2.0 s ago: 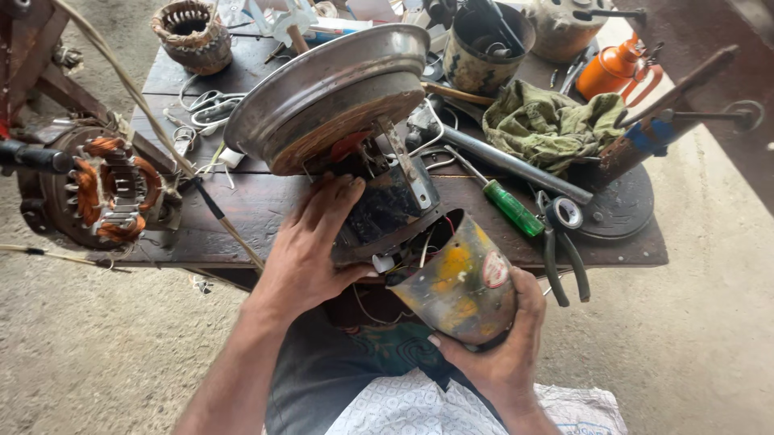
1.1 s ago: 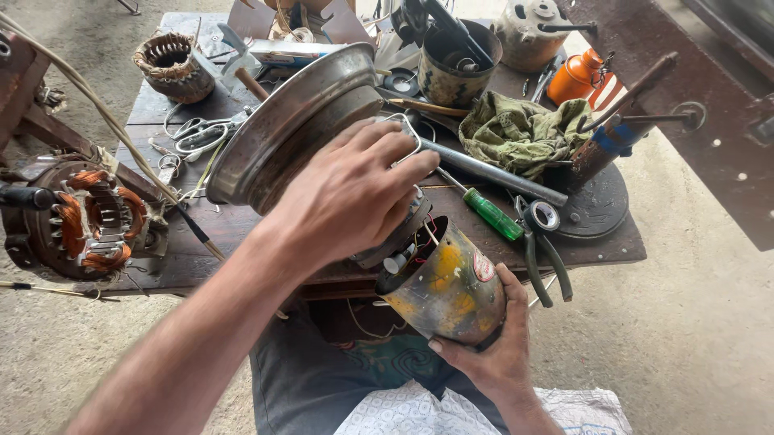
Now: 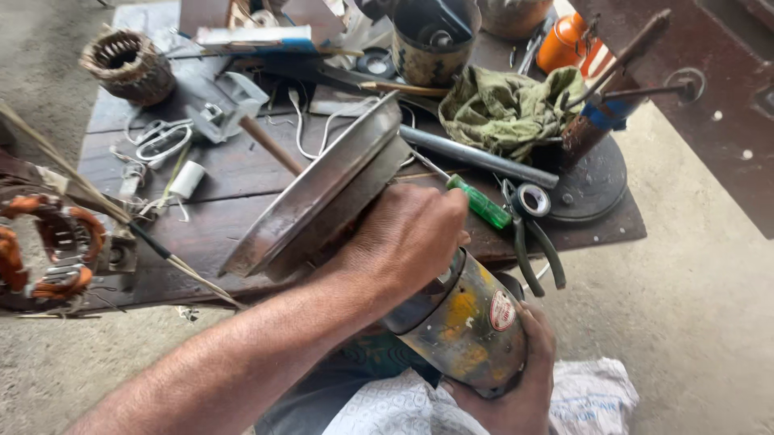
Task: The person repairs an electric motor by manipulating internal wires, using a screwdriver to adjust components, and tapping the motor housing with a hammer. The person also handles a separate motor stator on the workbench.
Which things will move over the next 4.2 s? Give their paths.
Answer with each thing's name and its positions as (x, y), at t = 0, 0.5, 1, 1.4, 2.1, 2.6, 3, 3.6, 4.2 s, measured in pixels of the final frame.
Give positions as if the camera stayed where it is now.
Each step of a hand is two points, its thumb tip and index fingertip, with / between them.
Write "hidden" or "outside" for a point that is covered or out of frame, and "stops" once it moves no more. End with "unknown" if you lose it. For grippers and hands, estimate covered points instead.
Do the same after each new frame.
black motor with steel pan and bladed shaft: (342, 211) (360, 186) (325, 159) (307, 167) (291, 170) (326, 197) (337, 198) (329, 198) (329, 196)
gray and yellow cylindrical motor cover: (466, 326) (448, 281) (428, 244) (404, 245) (387, 252) (410, 276) (415, 278) (408, 275) (405, 270)
left hand: (454, 217)/(438, 215) (440, 188)/(441, 185) (396, 173)/(398, 163) (376, 181)/(377, 170) (364, 184)/(363, 174) (388, 218)/(399, 203) (401, 218)/(405, 205) (388, 220)/(395, 206) (388, 217)/(397, 201)
right hand: (449, 374)/(528, 309) (433, 325)/(496, 263) (411, 288)/(464, 228) (389, 282)/(438, 231) (371, 288)/(417, 234) (392, 311)/(441, 259) (396, 314)/(445, 261) (391, 313)/(435, 260) (388, 310)/(430, 255)

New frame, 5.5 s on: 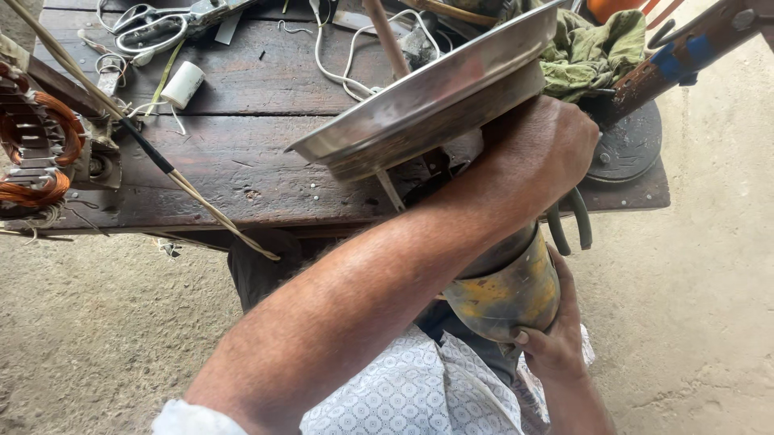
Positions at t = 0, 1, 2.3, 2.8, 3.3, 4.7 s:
black motor with steel pan and bladed shaft: (441, 130) (378, 164) (396, 179) (407, 191) (415, 188) (398, 167)
gray and yellow cylindrical motor cover: (505, 288) (477, 313) (476, 327) (476, 332) (480, 339) (473, 334)
left hand: (575, 130)/(552, 145) (539, 190)/(518, 188) (537, 211)/(526, 200) (529, 232)/(519, 230) (540, 225)/(532, 221) (523, 202)/(526, 189)
right hand: (514, 331)/(542, 247) (539, 340)/(490, 267) (501, 363)/(500, 275) (516, 365)/(490, 278) (517, 375)/(490, 289) (510, 358)/(480, 296)

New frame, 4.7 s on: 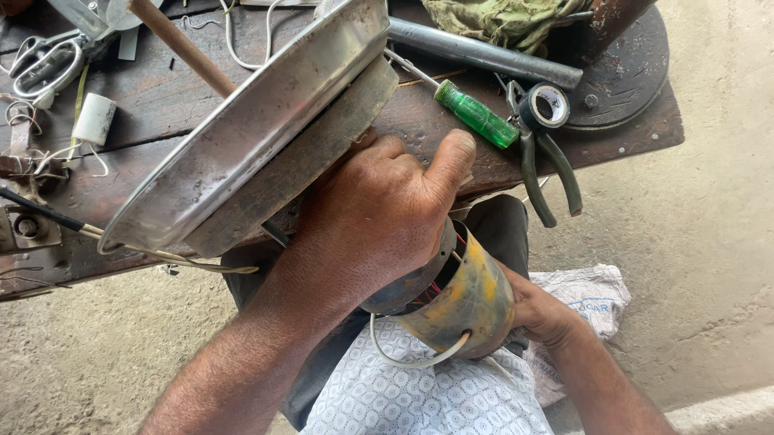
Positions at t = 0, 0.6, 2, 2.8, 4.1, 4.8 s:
black motor with steel pan and bladed shaft: (293, 160) (287, 156) (277, 164) (321, 91) (352, 61) (287, 53)
gray and yellow cylindrical motor cover: (460, 300) (448, 299) (436, 297) (423, 283) (434, 294) (417, 289)
left hand: (450, 170)/(450, 155) (445, 163)/(439, 162) (445, 181)/(435, 175) (444, 73)/(435, 108) (502, 68)/(483, 91) (446, 43)/(427, 86)
right hand: (495, 322)/(467, 257) (481, 329)/(462, 245) (477, 334)/(451, 244) (463, 243)/(407, 228) (477, 269)/(414, 243) (476, 293)/(417, 250)

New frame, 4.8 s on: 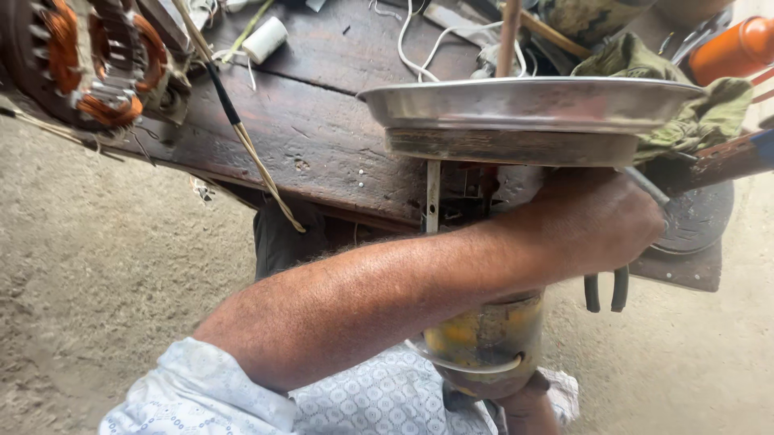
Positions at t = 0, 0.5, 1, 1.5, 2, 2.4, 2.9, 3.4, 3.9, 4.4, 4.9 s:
black motor with steel pan and bladed shaft: (510, 151) (492, 126) (461, 187) (411, 207) (426, 209) (431, 201) (421, 197) (466, 172) (462, 148) (456, 107) (490, 37)
gray and yellow cylindrical motor cover: (484, 341) (498, 315) (505, 333) (489, 328) (494, 332) (501, 324) (500, 315) (521, 308) (507, 300) (502, 266) (535, 214)
left hand: (637, 210)/(607, 225) (619, 206)/(616, 203) (488, 295)/(497, 276) (446, 321)/(442, 256) (494, 349)/(453, 254) (488, 337)/(459, 248) (477, 323)/(447, 242) (520, 274)/(494, 221) (536, 240)/(515, 192) (508, 220)/(495, 161) (544, 174)/(523, 98)
right hand: (544, 366)/(486, 308) (534, 376)/(539, 279) (473, 391)/(562, 297) (449, 378)/(543, 332) (456, 382)/(554, 328) (462, 372)/(552, 320) (467, 364)/(544, 307) (502, 371)/(563, 278) (493, 368)/(551, 265) (489, 333)/(556, 233) (505, 289)/(600, 187)

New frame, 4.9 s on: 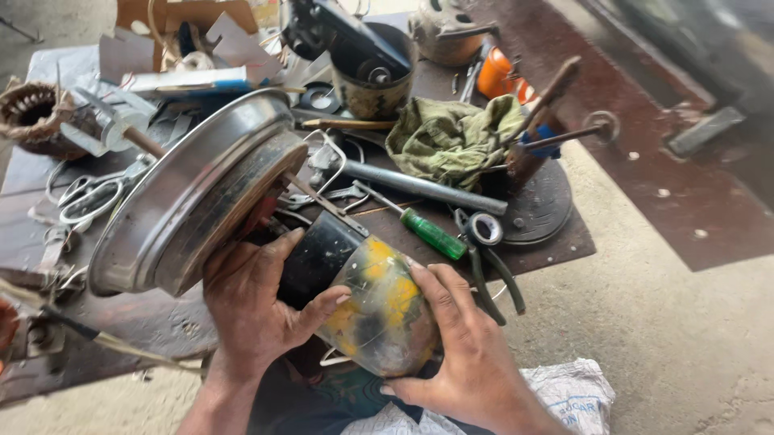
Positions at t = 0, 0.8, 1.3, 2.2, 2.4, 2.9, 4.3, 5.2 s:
black motor with steel pan and bladed shaft: (236, 217) (210, 245) (204, 220) (280, 188) (273, 175) (301, 181) (287, 236) (268, 227)
gray and yellow cylindrical motor cover: (382, 309) (368, 330) (377, 322) (396, 308) (409, 305) (430, 304) (427, 341) (404, 342)
left hand: (348, 291)/(301, 238) (284, 280)/(276, 267) (287, 259)/(277, 231) (314, 199)/(252, 125) (278, 199)/(222, 110) (331, 189)/(386, 159) (363, 260)/(369, 256) (365, 224)/(363, 219)
right hand: (391, 391)/(421, 261) (377, 397)/(405, 293) (373, 355)/(420, 277) (387, 374)/(442, 273) (399, 373)/(453, 271) (424, 374)/(469, 272) (416, 411)/(469, 322) (393, 401)/(443, 308)

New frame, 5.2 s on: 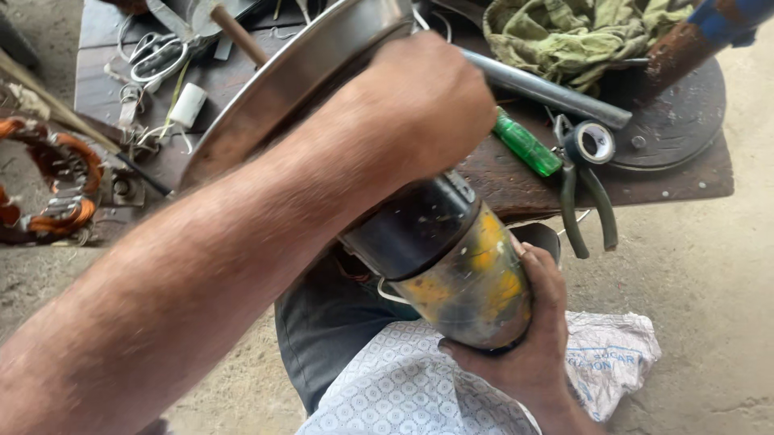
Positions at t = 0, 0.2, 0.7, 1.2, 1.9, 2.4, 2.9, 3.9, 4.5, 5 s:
black motor with steel pan and bladed shaft: (327, 121) (328, 114) (327, 107) (326, 90) (243, 130) (256, 121) (266, 108) (249, 139) (281, 88) (283, 69)
gray and yellow cylindrical motor cover: (469, 284) (462, 281) (451, 267) (439, 266) (419, 263) (429, 256) (442, 251) (442, 254) (445, 243) (438, 236)
left hand: (447, 134)/(444, 127) (427, 145)/(436, 116) (411, 138)/(422, 110) (409, 126)/(418, 95) (337, 174)/(336, 175) (347, 178)/(351, 176) (354, 171)/(358, 170) (338, 188)/(352, 175) (393, 106)/(405, 99) (365, 111)/(371, 102)
right hand: (444, 341)/(530, 256) (441, 340)/(521, 250) (431, 329)/(509, 235) (421, 323)/(503, 232) (396, 321)/(470, 247) (407, 320)/(476, 240) (421, 322)/(490, 224) (417, 325)/(478, 243) (432, 319)/(491, 200) (429, 307)/(487, 188)

